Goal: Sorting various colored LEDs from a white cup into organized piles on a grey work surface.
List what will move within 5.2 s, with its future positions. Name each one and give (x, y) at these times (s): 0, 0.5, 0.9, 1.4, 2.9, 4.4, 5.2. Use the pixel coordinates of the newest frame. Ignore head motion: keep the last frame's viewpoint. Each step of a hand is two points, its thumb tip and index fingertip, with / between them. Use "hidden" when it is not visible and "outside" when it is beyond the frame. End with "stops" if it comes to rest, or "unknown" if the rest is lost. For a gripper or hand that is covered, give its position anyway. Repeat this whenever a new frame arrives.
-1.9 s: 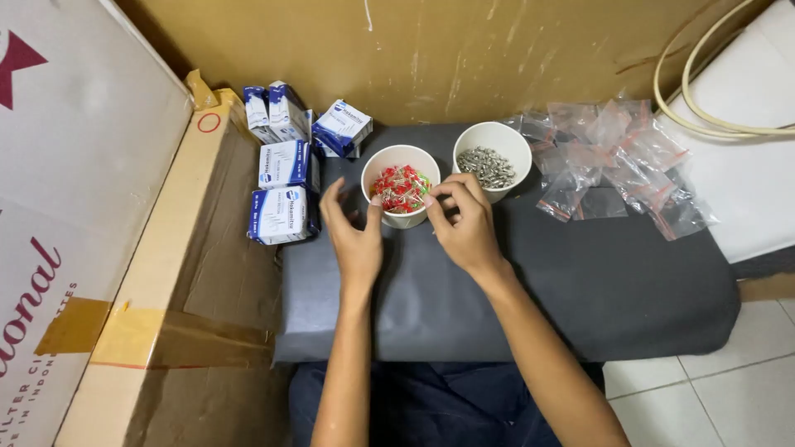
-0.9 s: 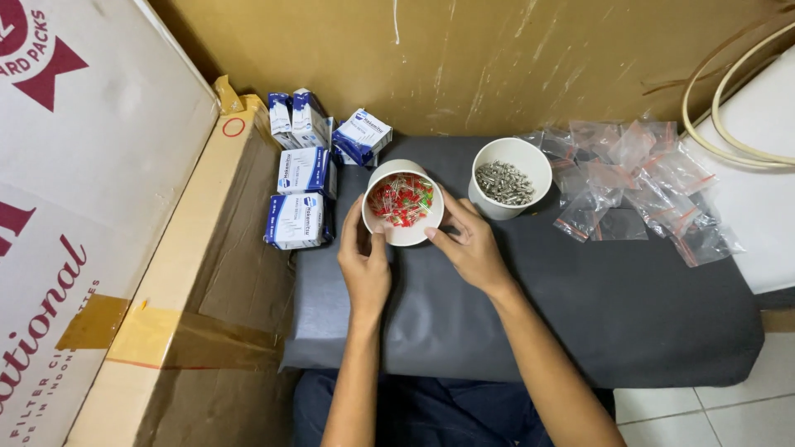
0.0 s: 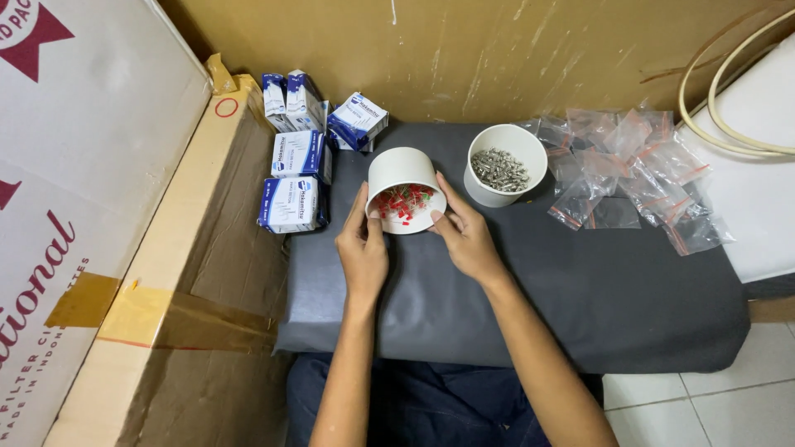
bunch of colored LEDs: (402, 202) (403, 209) (403, 213) (404, 214) (405, 223) (405, 222) (404, 216)
left hand: (372, 214)/(365, 184) (371, 213)/(366, 182) (373, 212)/(367, 182) (376, 213)/(370, 180) (374, 219)/(369, 184) (379, 210)/(356, 178) (412, 225)/(369, 174)
right hand: (434, 215)/(437, 177) (435, 218)/(436, 176) (436, 217)/(437, 176) (436, 217)/(438, 176) (436, 212)/(436, 179) (440, 205)/(446, 171) (415, 233)/(449, 165)

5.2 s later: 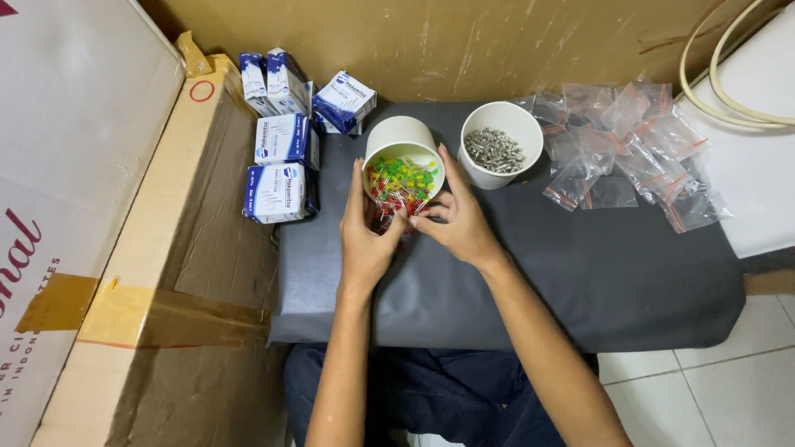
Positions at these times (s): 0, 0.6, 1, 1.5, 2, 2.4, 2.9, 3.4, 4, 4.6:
white paper cup of colored LEDs: (402, 161) (408, 160) (405, 160) (407, 159) (406, 158) (402, 160) (406, 153) (402, 144) (415, 142) (415, 142)
bunch of colored LEDs: (396, 202) (399, 204) (403, 210) (407, 217) (408, 219) (407, 222) (410, 224) stops
left hand: (405, 212)/(359, 160) (405, 217)/(364, 160) (398, 216)/(364, 161) (396, 213)/(364, 159) (394, 216)/(346, 160) (386, 205)/(341, 159) (399, 196)/(386, 171) (395, 187)/(390, 173) (399, 188)/(398, 180) (408, 208)/(408, 206)
right hand: (409, 220)/(442, 148) (410, 212)/(444, 147) (406, 225)/(442, 146) (415, 210)/(446, 143) (414, 207)/(445, 142) (419, 196)/(441, 137) (425, 187)/(425, 154) (417, 180)/(414, 165) (419, 183)/(414, 172) (441, 192)/(435, 187)

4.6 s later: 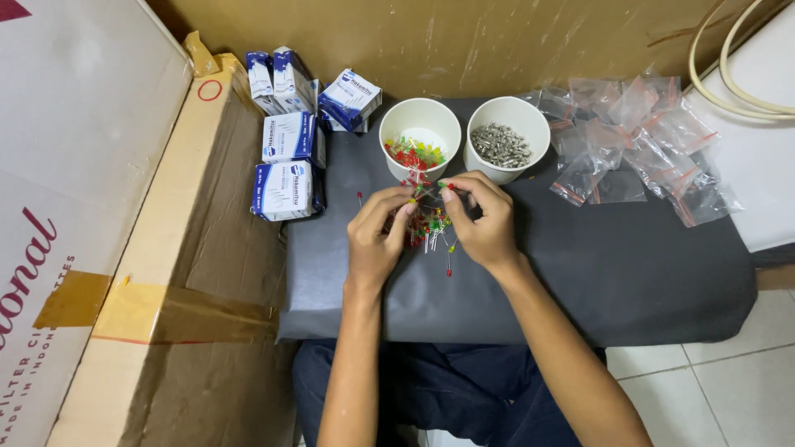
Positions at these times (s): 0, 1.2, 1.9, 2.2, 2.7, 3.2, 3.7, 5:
left hand: (414, 204)/(414, 202) (414, 191)/(406, 177) (414, 186)/(421, 170) (412, 186)/(418, 172) (399, 192)/(402, 182) (411, 214)/(395, 192) (405, 214)/(398, 193) (419, 223)/(416, 203)
right hand: (447, 188)/(441, 182) (433, 194)/(423, 176) (426, 171)/(420, 167) (428, 164)/(421, 165) (440, 203)/(425, 189) (459, 273)/(458, 211) (443, 232)/(441, 201) (450, 232)/(435, 210)

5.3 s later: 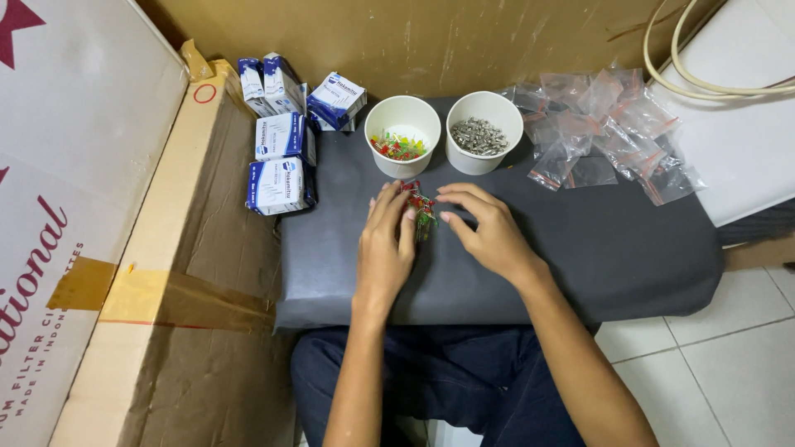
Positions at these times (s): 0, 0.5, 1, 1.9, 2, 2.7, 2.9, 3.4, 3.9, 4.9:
small clear zip bag: (551, 165) (551, 165) (551, 165) (559, 172) (562, 170) (489, 196) (481, 208) (549, 178) (553, 184) (553, 183)
left hand: (414, 212)/(410, 191) (550, 214)/(548, 198) (564, 199)/(570, 172) (552, 193)/(559, 162) (558, 186)/(564, 163) (489, 193)/(489, 181) (463, 202)/(462, 191) (549, 213)/(553, 196) (535, 206)/(545, 174) (418, 224)/(415, 216)
right hand: (446, 213)/(437, 199) (564, 211)/(562, 193) (612, 204)/(610, 180) (577, 177)/(569, 165) (580, 172)/(572, 162) (508, 197)/(502, 187) (497, 202)/(492, 187) (572, 186)/(572, 180) (567, 187)/(572, 164) (427, 223)/(422, 216)

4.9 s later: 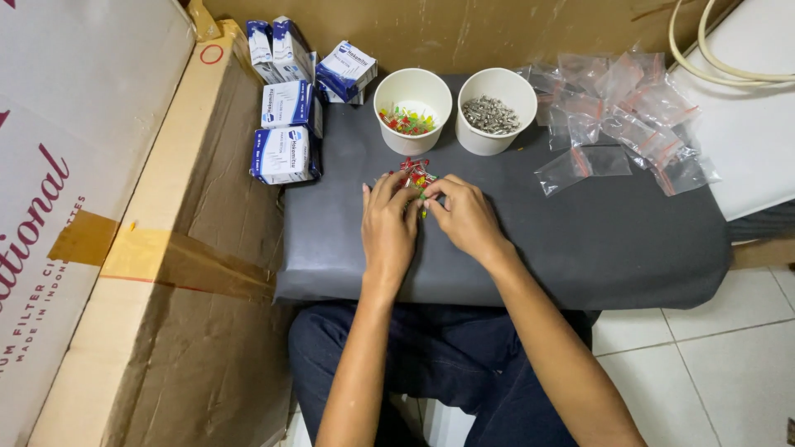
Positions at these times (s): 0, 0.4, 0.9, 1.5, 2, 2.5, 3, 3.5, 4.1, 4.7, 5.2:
yellow LED: hidden hidden hidden hidden (437, 195) (479, 193) (552, 196) (547, 205) stops
left hand: (422, 205)/(420, 197) (427, 203)/(427, 190) (416, 187)/(416, 179) (419, 193)/(414, 181) (411, 186)/(407, 184) (446, 187)/(448, 178) (537, 203)/(535, 199) (524, 213)/(522, 208) (537, 215)/(538, 212) (463, 208)/(473, 201) (407, 212)/(420, 202)
right hand: (431, 204)/(427, 197) (443, 196)/(435, 180) (436, 197)/(430, 184) (433, 206)/(429, 201) (453, 199)/(451, 195) (495, 197)/(496, 196) (569, 207)/(571, 205) (556, 221)/(558, 211) (557, 216)/(552, 205) (498, 219)/(495, 201) (432, 226)/(427, 206)

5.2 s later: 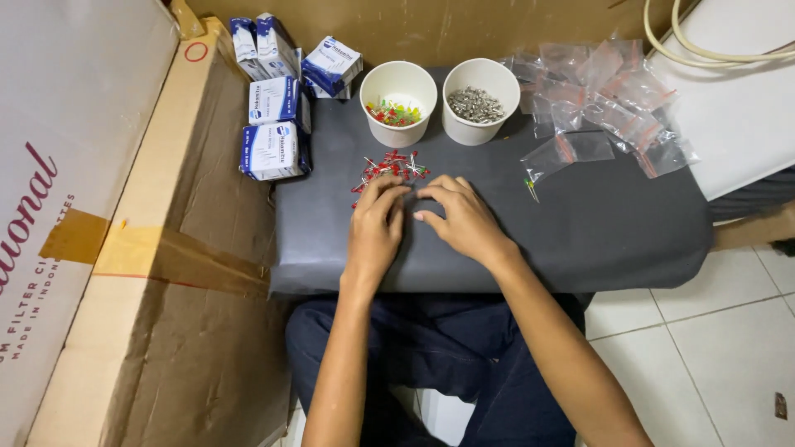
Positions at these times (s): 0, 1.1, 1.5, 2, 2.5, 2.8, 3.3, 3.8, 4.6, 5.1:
yellow LED: hidden (400, 192) (408, 186) (419, 185) (432, 195) (425, 185) (422, 185) (444, 179) (540, 182) (533, 186)
green LED: hidden hidden (400, 193) (401, 191) (404, 188) (405, 186) (407, 183) (427, 173) (523, 180) (523, 187)
left hand: (398, 202)/(410, 191) (399, 203)/(398, 197) (398, 198)/(396, 191) (399, 197)/(398, 192) (404, 193)/(406, 189) (400, 193)/(404, 186) (404, 194)/(406, 176) (423, 192)/(423, 179) (520, 189)/(521, 180) (519, 197)/(519, 182)
right hand: (423, 216)/(417, 196) (409, 199)/(411, 198) (421, 194)/(425, 193) (435, 193)/(438, 199) (449, 203)/(446, 204) (435, 195)/(436, 198) (430, 196)/(430, 197) (452, 189)/(455, 192) (547, 196)/(551, 198) (545, 195)/(543, 190)

